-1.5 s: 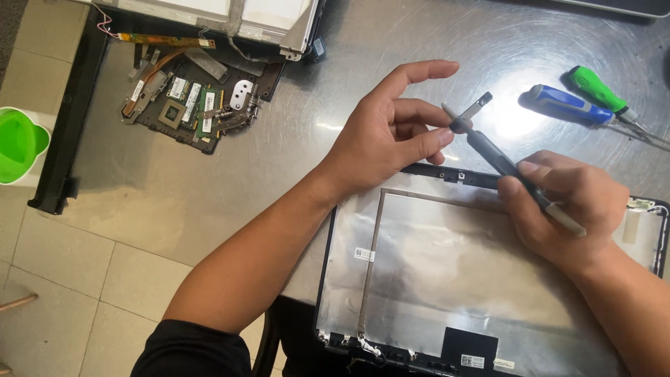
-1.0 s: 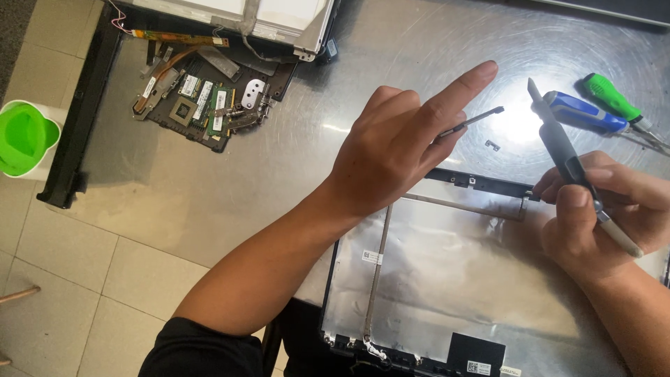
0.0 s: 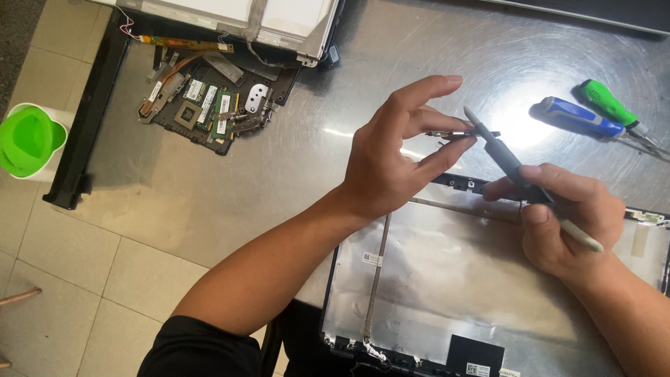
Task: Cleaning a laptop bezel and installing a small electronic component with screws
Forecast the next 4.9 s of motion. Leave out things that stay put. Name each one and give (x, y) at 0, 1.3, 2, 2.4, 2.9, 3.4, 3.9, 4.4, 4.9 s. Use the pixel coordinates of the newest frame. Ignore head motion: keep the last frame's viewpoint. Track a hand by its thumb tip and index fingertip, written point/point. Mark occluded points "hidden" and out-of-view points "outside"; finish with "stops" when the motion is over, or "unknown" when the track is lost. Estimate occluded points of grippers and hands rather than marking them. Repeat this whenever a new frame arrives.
thin webcam circuit board: (462, 134) (462, 123) (477, 147) (478, 147) (472, 145) (469, 139) (449, 122) (455, 132) (461, 135)
black pry tool with metal blades: (527, 182) (571, 156) (550, 161) (544, 163) (533, 160) (585, 150) (541, 158) (551, 161) (559, 174)
left hand: (472, 145)/(450, 89) (450, 133)/(448, 71) (465, 150)/(471, 92) (467, 151)/(472, 94) (467, 148)/(468, 88) (458, 145)/(458, 81) (443, 126)/(464, 80) (455, 128)/(467, 103) (457, 131)/(464, 119)
right hand: (536, 209)/(532, 172) (599, 164)/(594, 151) (568, 172)/(570, 158) (557, 174)/(560, 161) (553, 169)/(550, 166) (608, 162)/(610, 150) (553, 168)/(547, 163) (555, 160)/(551, 157) (548, 177)/(553, 159)

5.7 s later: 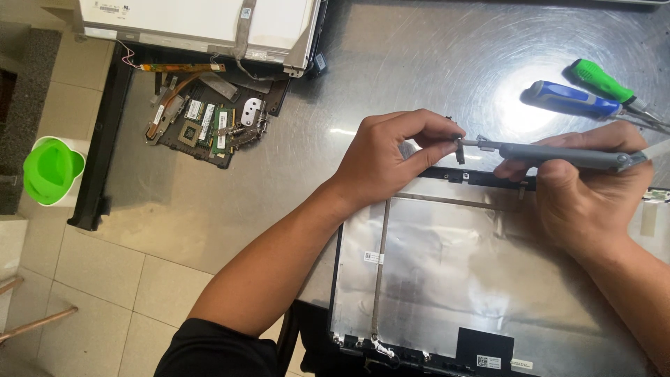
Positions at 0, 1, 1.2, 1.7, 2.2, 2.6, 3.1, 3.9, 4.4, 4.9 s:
thin webcam circuit board: (460, 150) (400, 99) (397, 105) (418, 127) (414, 116) (424, 121) (465, 137) (483, 178) (493, 175) (502, 193)
black pry tool with metal blades: (560, 155) (562, 116) (543, 108) (519, 74) (513, 67) (513, 72) stops
left hand: (452, 148)/(462, 132) (391, 95)/(387, 71) (393, 102)/(388, 70) (410, 117)/(405, 100) (406, 105)/(398, 80) (414, 114)/(406, 95) (434, 150)/(431, 138) (451, 180)/(453, 181) (466, 178)/(456, 171) (497, 204)/(499, 178)
right hand: (550, 166)/(563, 147) (531, 142)/(538, 112) (534, 128)/(516, 118) (489, 139)/(499, 69) (492, 121)/(492, 82) (447, 149)/(444, 102) (497, 141)/(501, 131) (514, 183)/(518, 181) (521, 189)/(531, 184) (503, 208)/(520, 200)

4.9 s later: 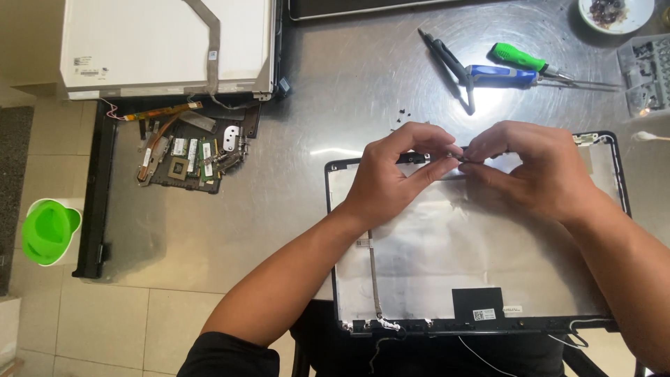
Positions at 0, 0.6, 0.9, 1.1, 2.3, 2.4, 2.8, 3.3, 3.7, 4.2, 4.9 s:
thin webcam circuit board: (459, 157) (469, 158) (465, 132) (476, 132) (466, 143) (468, 144) (474, 152) stops
left hand: (455, 164)/(450, 143) (458, 164)/(462, 129) (445, 143)/(453, 134) (448, 142)/(451, 140) (448, 146)/(449, 147) (450, 141)/(451, 147) (457, 152)/(454, 151) (460, 152)/(455, 156) (461, 155)/(455, 157) stops
right hand: (465, 172)/(477, 161) (479, 164)/(480, 159) (501, 135)/(503, 134) (504, 132)/(510, 127) (493, 160)/(491, 148) (501, 147)/(498, 132) (490, 153)/(488, 148) (494, 153)/(490, 150) (490, 159)/(484, 151) stops

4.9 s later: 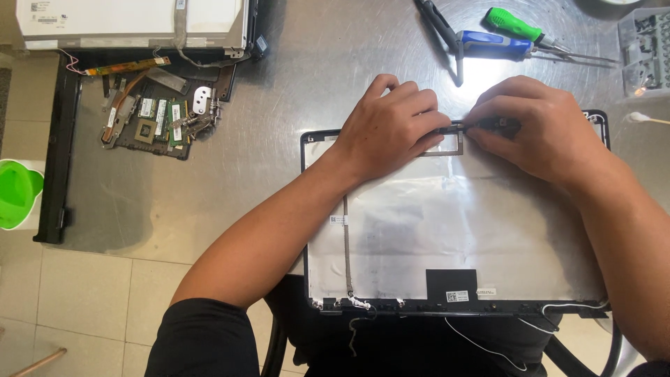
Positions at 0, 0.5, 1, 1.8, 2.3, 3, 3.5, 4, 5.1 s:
thin webcam circuit board: (457, 126) (457, 126) (460, 125) (459, 127) (442, 128) stops
tiny thin metal strip: hidden hidden hidden hidden (372, 98) (368, 89) (366, 81) (287, 15) (349, 44)
left hand: (440, 128)/(439, 126) (440, 118)/(440, 122) (446, 121)/(442, 124) (441, 114)/(438, 129) (338, 77)/(340, 60) (351, 91)/(347, 84) (364, 85)/(358, 79) (286, 25)/outside unknown
right hand: (472, 132)/(467, 123) (472, 132)/(471, 124) (472, 131)/(469, 123) (472, 128)/(469, 126) (451, 104)/(446, 87) (377, 97)/(381, 94) (377, 78)/(377, 72) (415, 71)/(409, 58) (368, 46)/(379, 5)

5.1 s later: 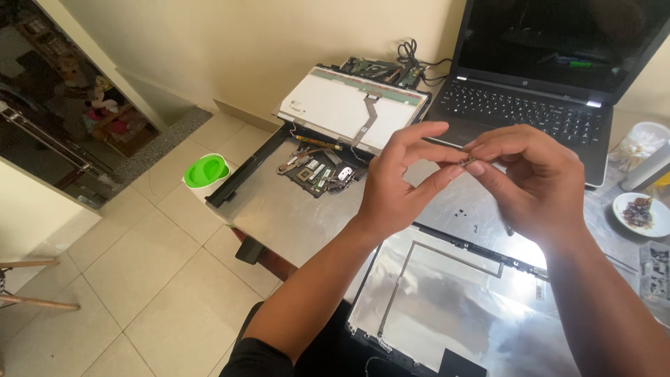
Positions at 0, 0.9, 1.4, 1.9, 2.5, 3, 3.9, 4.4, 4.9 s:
tiny thin metal strip: (467, 160) (526, 182) (527, 243) (474, 232) (474, 232) hidden hidden hidden hidden
left hand: (460, 170)/(442, 127) (483, 188)/(487, 179) (490, 256)/(491, 252) (437, 193)/(443, 187) (438, 212)/(439, 208) (452, 220)/(451, 215) (485, 243)/(478, 254) (492, 242)/(481, 252) (498, 251)/(485, 250)
right hand: (469, 168)/(477, 158) (525, 181)/(534, 183) (529, 247)/(536, 251) (479, 219)/(487, 219) (483, 223)/(483, 218) (486, 227)/(484, 224) (508, 265)/(511, 265) (520, 262)/(520, 274) (509, 264)/(510, 264)

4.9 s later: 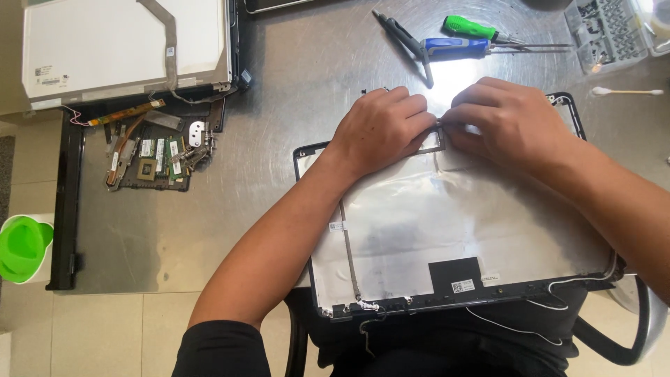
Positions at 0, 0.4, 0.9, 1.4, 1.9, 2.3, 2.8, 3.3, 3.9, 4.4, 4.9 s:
left hand: (431, 119)/(416, 127) (426, 120)/(416, 129) (432, 120)/(419, 128) (425, 119)/(419, 128) (417, 126)/(418, 124) (425, 125)/(422, 126) (419, 125)/(420, 124) (430, 123)/(426, 127) (420, 123)/(426, 126) (425, 122)/(426, 126) (339, 100)/(339, 98)
right hand: (447, 123)/(449, 123) (446, 125)/(447, 121) (447, 122)/(449, 119) (445, 124)/(445, 122) (443, 122)/(457, 125) (447, 129)/(446, 124) (444, 123)/(449, 131) (455, 128)/(449, 123) (452, 129)/(450, 124) (445, 129)/(447, 128) (439, 134)/(437, 126)

